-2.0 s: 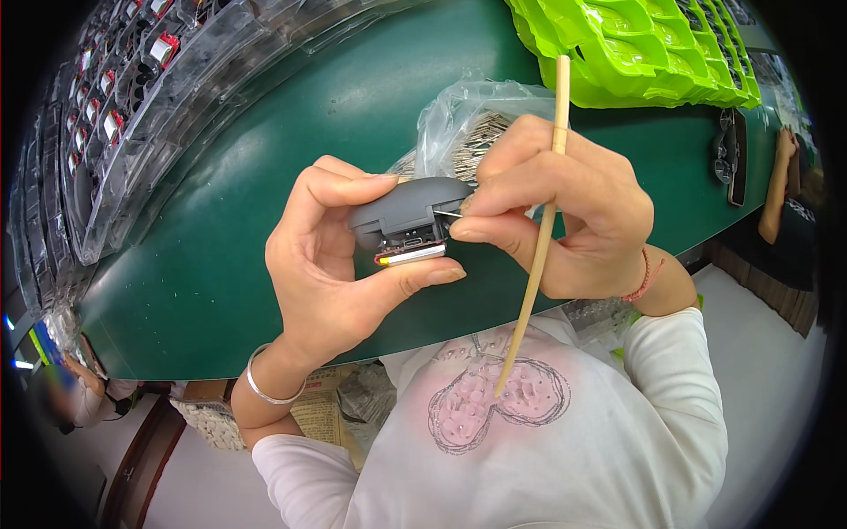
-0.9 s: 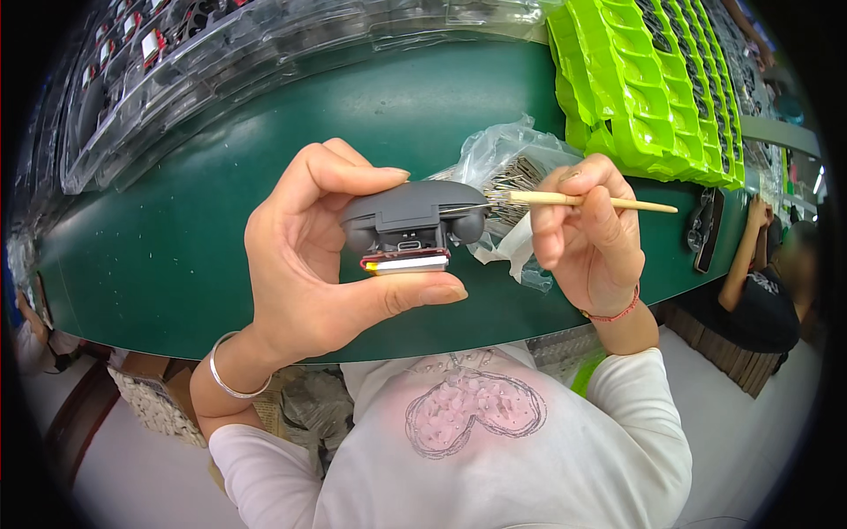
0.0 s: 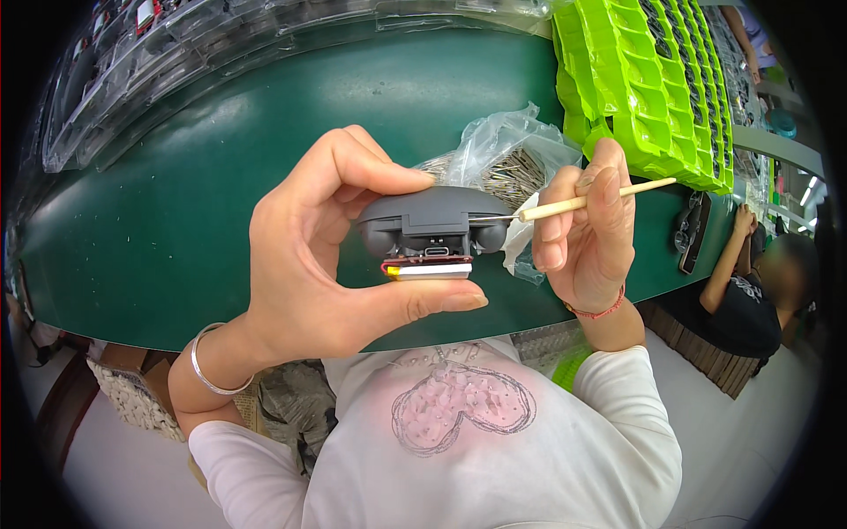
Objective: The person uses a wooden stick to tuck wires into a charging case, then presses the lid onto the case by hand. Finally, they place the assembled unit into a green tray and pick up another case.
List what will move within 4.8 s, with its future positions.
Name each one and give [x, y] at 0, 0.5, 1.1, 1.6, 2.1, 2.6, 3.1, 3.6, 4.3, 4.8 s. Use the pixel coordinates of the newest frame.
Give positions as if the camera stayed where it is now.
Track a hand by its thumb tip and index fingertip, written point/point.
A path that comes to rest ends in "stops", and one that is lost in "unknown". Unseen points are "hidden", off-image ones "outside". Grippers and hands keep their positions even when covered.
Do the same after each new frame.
wooden stick: [596, 198] [599, 201] [602, 210] [587, 200] [581, 198] [579, 198] [580, 198] [575, 213] [614, 194] [572, 257]
dark gray charging case with lid: [434, 230] [435, 232] [435, 232] [435, 223] [435, 225] [434, 227] [434, 226] [442, 235] [444, 245] [468, 199]
right hand: [612, 171]/[597, 190] [621, 186]/[600, 190] [595, 206]/[598, 198] [614, 184]/[584, 190] [611, 177]/[577, 185] [603, 177]/[574, 190] [604, 180]/[576, 190] [568, 208]/[570, 203] [615, 190]/[574, 179] [490, 235]/[492, 199]

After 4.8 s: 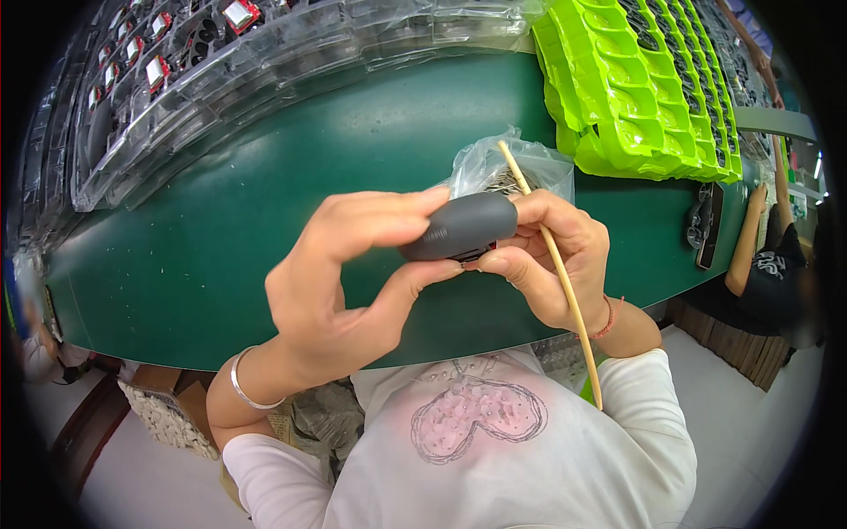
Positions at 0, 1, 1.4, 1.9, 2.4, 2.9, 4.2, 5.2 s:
wooden stick: [562, 271] [566, 280] [568, 278] [574, 272] [559, 280] [605, 253] [704, 116] [602, 250]
dark gray charging case with lid: [458, 227] [89, 116] [118, 113] stops
charging case base with circuit board and battery: [157, 71] [157, 71] [157, 71] [206, 68] [298, 74] [510, 152] [406, 201] [382, 219]
dark gray oval case lid: hidden hidden hidden hidden hidden hidden [663, 36] [484, 205]
left hand: [445, 268]/[420, 202] [109, 110]/[81, 108] [120, 120]/[105, 131] [165, 72]/[135, 109] [333, 107]/[279, 51] [529, 183]/[531, 129] [404, 214]/[405, 177] [392, 293]/[372, 164]
right hand: [484, 257]/[483, 223] [498, 252]/[479, 218] [500, 248]/[482, 225] [508, 242]/[493, 218] [499, 247]/[493, 216] [539, 212]/[555, 149] [671, 70]/[686, 63] [505, 243]/[552, 215]

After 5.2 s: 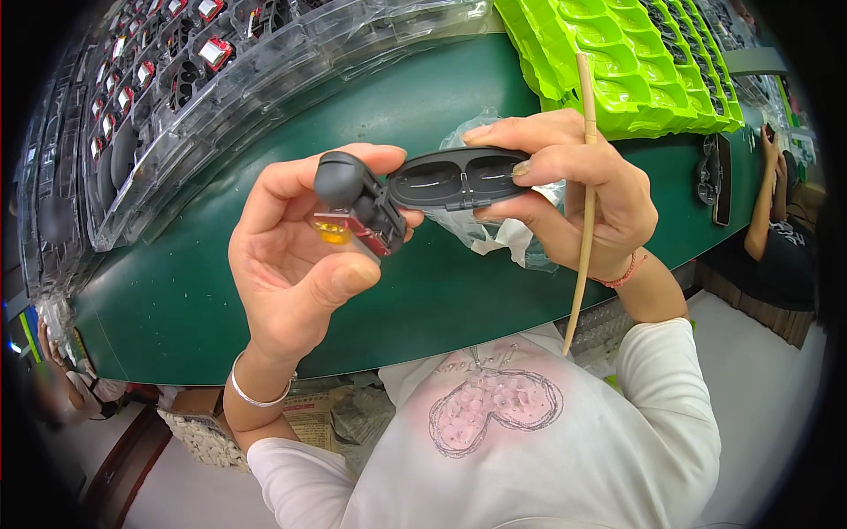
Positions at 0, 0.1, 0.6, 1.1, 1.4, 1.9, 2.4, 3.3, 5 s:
wooden stick: [589, 205] [593, 205] [586, 205] [574, 208] [577, 210] [570, 226] [571, 229] [573, 230] [531, 209]
charging case base with circuit board and battery: [357, 205] [357, 208] [407, 209] [406, 214] [409, 210] [425, 228] [426, 233] [430, 237] [375, 210]
dark gray oval case lid: [459, 179] [463, 182] [479, 171] [469, 186] [471, 194] [469, 203] [473, 204] [469, 207] [372, 177]
left hand: [366, 269]/[344, 157] [367, 279]/[347, 159] [420, 262]/[391, 173] [386, 239]/[408, 178] [395, 242]/[408, 178] [410, 265]/[417, 193] [409, 277]/[410, 201] [411, 289]/[411, 202] [408, 238]/[354, 173]
right hand: [491, 214]/[526, 175] [494, 215]/[530, 174] [484, 205]/[492, 114] [482, 210]/[456, 122] [481, 212]/[454, 131] [472, 233]/[451, 147] [475, 242]/[456, 159] [476, 243]/[450, 167] [504, 194]/[508, 178]

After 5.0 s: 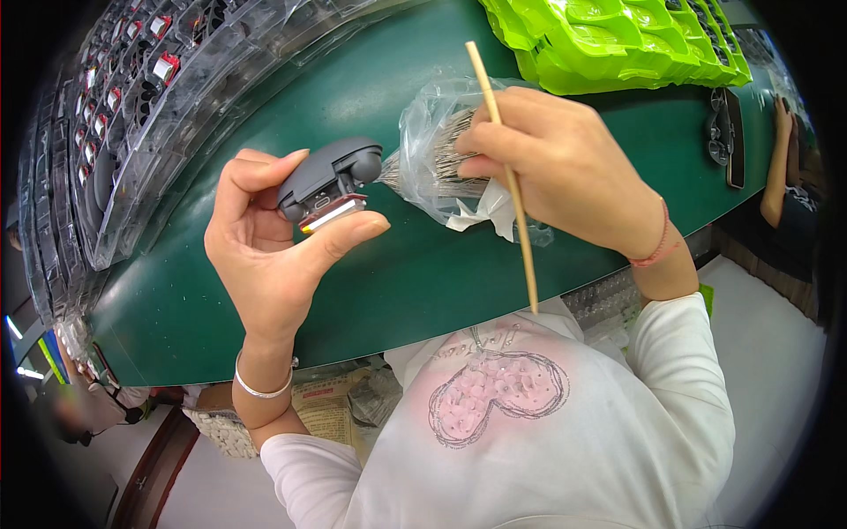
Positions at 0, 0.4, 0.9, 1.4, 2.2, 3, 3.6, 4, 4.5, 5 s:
wooden stick: [512, 179] [503, 163] [532, 193] [535, 193] [529, 216] [556, 126] [531, 135] [528, 134] [536, 141] [513, 144]
charging case base with circuit board and battery: [333, 198] [343, 201] [385, 209] [395, 231] [383, 227] [376, 245] [385, 255] [384, 250] [401, 242] [400, 247]
dark gray oval case lid: [327, 164] [338, 166] [381, 177] [391, 194] [378, 189] [368, 202] [374, 213] [374, 208] [388, 203] [383, 203]
thin metal hinge pin: hidden hidden [432, 195] [426, 198] [416, 190] [416, 195] [426, 205] [427, 200] stops
left hand: [374, 223]/[307, 163] [383, 222]/[321, 161] [421, 232]/[362, 167] [438, 263]/[372, 189] [428, 253]/[352, 182] [426, 271]/[340, 200] [426, 281]/[337, 208] [430, 277]/[343, 205] [420, 256]/[348, 202] [426, 261]/[347, 204]
right hand: [481, 163]/[481, 145] [472, 162]/[484, 147] [443, 218]/[473, 182] [436, 222]/[460, 187] [434, 217]/[450, 187] [582, 120]/[466, 127] [559, 91]/[514, 132] [557, 88]/[508, 131] [531, 126]/[509, 149] [531, 94]/[490, 139]

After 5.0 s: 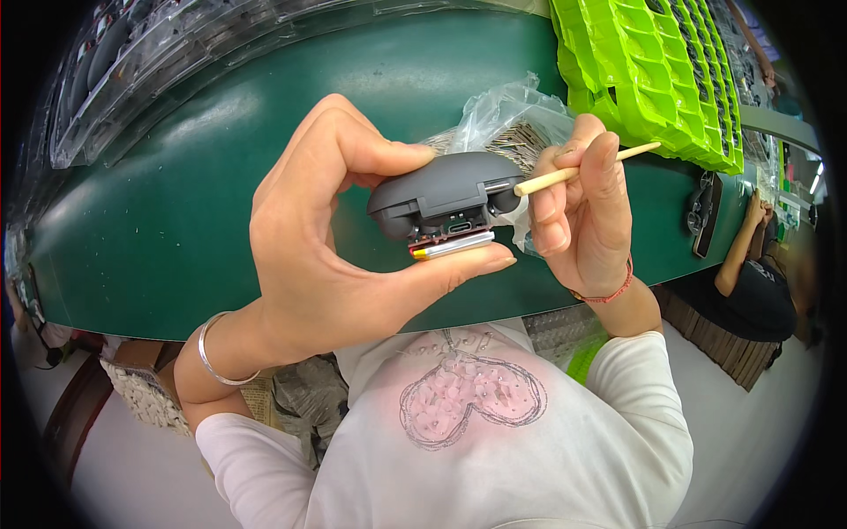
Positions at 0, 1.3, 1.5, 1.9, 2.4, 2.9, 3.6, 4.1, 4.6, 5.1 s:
wooden stick: [586, 168] [582, 164] [583, 165] [582, 179] [601, 177] [609, 171] [582, 249] [596, 242] [594, 243] [584, 249]
charging case base with circuit board and battery: [449, 229] [447, 227] [447, 227] [451, 240] [446, 234] [441, 247] [458, 208] [495, 206] [502, 199] [485, 207]
dark gray oval case lid: [445, 179] [444, 178] [444, 178] [448, 199] [435, 193] [429, 215] [434, 179] [467, 174] [478, 160] [453, 176]
right hand: [613, 134]/[570, 157] [612, 128]/[566, 156] [612, 128]/[566, 156] [576, 158]/[570, 176] [621, 147]/[596, 171] [620, 145]/[597, 165] [479, 231]/[477, 190] [499, 224]/[518, 205] [506, 203]/[521, 191] [502, 217]/[527, 200]

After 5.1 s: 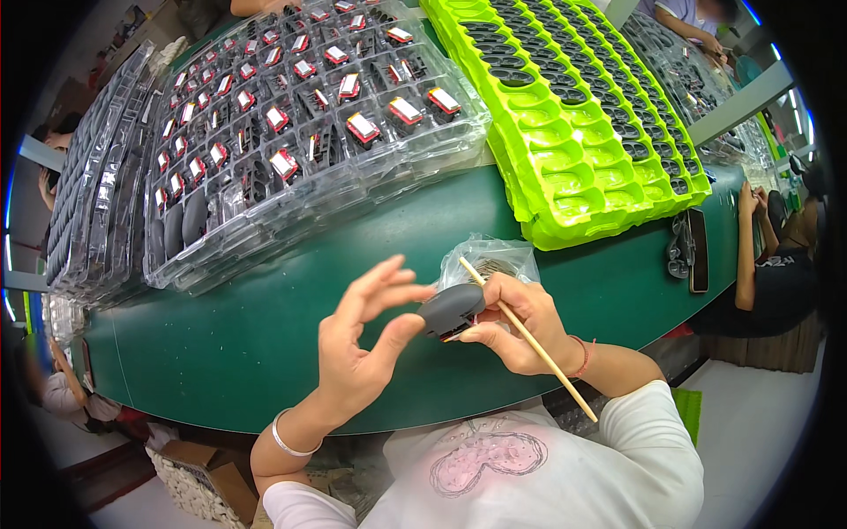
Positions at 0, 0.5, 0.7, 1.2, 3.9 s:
charging case base with circuit board and battery: [455, 328] [457, 329] [450, 335] [203, 208] hidden
dark gray oval case lid: [450, 307] [446, 310] [438, 320] [215, 186] [214, 180]
left hand: [425, 322]/[388, 259] [427, 328]/[399, 269] [434, 346]/[425, 286] [220, 203]/[189, 179] unknown
right hand: [467, 332]/[482, 318] [464, 340]/[478, 319] [456, 348]/[459, 323] [463, 326]/[447, 309] unknown

